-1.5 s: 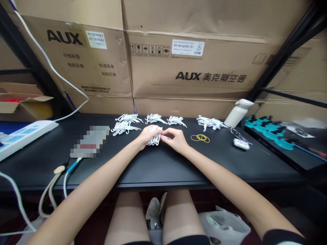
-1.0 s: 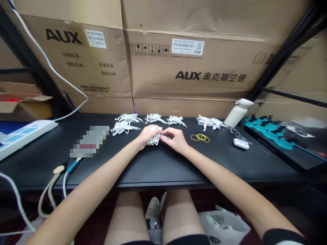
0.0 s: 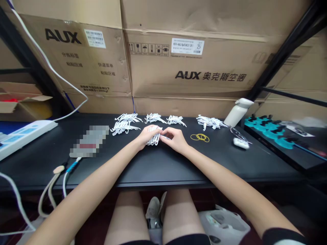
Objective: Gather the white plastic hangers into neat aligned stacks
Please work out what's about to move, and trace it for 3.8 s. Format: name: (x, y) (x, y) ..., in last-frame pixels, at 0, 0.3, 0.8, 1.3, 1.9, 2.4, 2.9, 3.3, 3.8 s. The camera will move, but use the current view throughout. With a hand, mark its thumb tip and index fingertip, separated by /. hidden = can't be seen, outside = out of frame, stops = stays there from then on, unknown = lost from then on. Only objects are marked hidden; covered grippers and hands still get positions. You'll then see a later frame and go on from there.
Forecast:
right hand: (160, 137)/(162, 137) (160, 137)/(161, 137) (174, 128)/(172, 130) (187, 137)/(187, 133) (193, 137)/(189, 134) (191, 136)/(188, 137) (178, 129)/(177, 129) (172, 127)/(174, 125) (168, 130)/(165, 124)

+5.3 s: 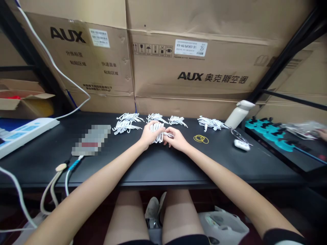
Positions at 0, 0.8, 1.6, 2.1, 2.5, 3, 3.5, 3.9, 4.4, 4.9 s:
bunch of white plastic hangers: (158, 133) (151, 127) (154, 129) (154, 129) (153, 129) (154, 131) (156, 133) stops
left hand: (165, 129)/(161, 126) (153, 119)/(147, 119) (157, 121)/(152, 121) (157, 121)/(151, 121) (155, 120)/(150, 121) (158, 121)/(154, 122) (162, 123)/(158, 124) (163, 123)/(160, 125) stops

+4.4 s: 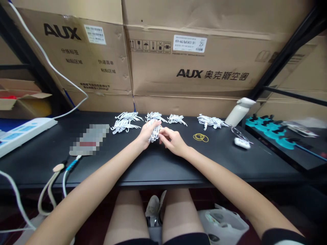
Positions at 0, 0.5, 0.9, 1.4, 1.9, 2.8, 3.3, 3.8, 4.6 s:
bunch of white plastic hangers: (155, 132) (155, 133) (155, 133) (153, 131) (158, 136) (161, 133) (162, 133) (167, 134) (168, 136)
yellow rubber band: hidden hidden hidden (163, 129) (165, 129) (170, 129) (170, 128) hidden hidden
left hand: (162, 123)/(159, 125) (163, 123)/(159, 125) (163, 123)/(159, 125) (158, 120)/(156, 122) (167, 128)/(164, 131) (170, 131)/(164, 125) (170, 132)/(165, 125) (173, 144)/(169, 124) (175, 147)/(176, 136)
right hand: (160, 137)/(159, 139) (159, 138)/(160, 139) (160, 137)/(160, 138) (168, 126)/(167, 128) (169, 128)/(169, 129) (171, 123)/(175, 122) (170, 126)/(174, 120) (162, 137)/(164, 128) (164, 137)/(159, 135)

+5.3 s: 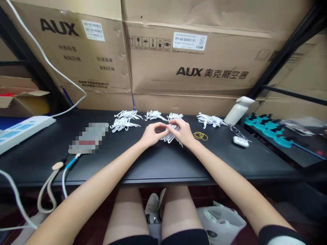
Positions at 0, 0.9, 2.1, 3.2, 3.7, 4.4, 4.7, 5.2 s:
left hand: (170, 132)/(169, 129) (168, 132)/(166, 133) (165, 129)/(161, 130) (164, 130)/(164, 130) stops

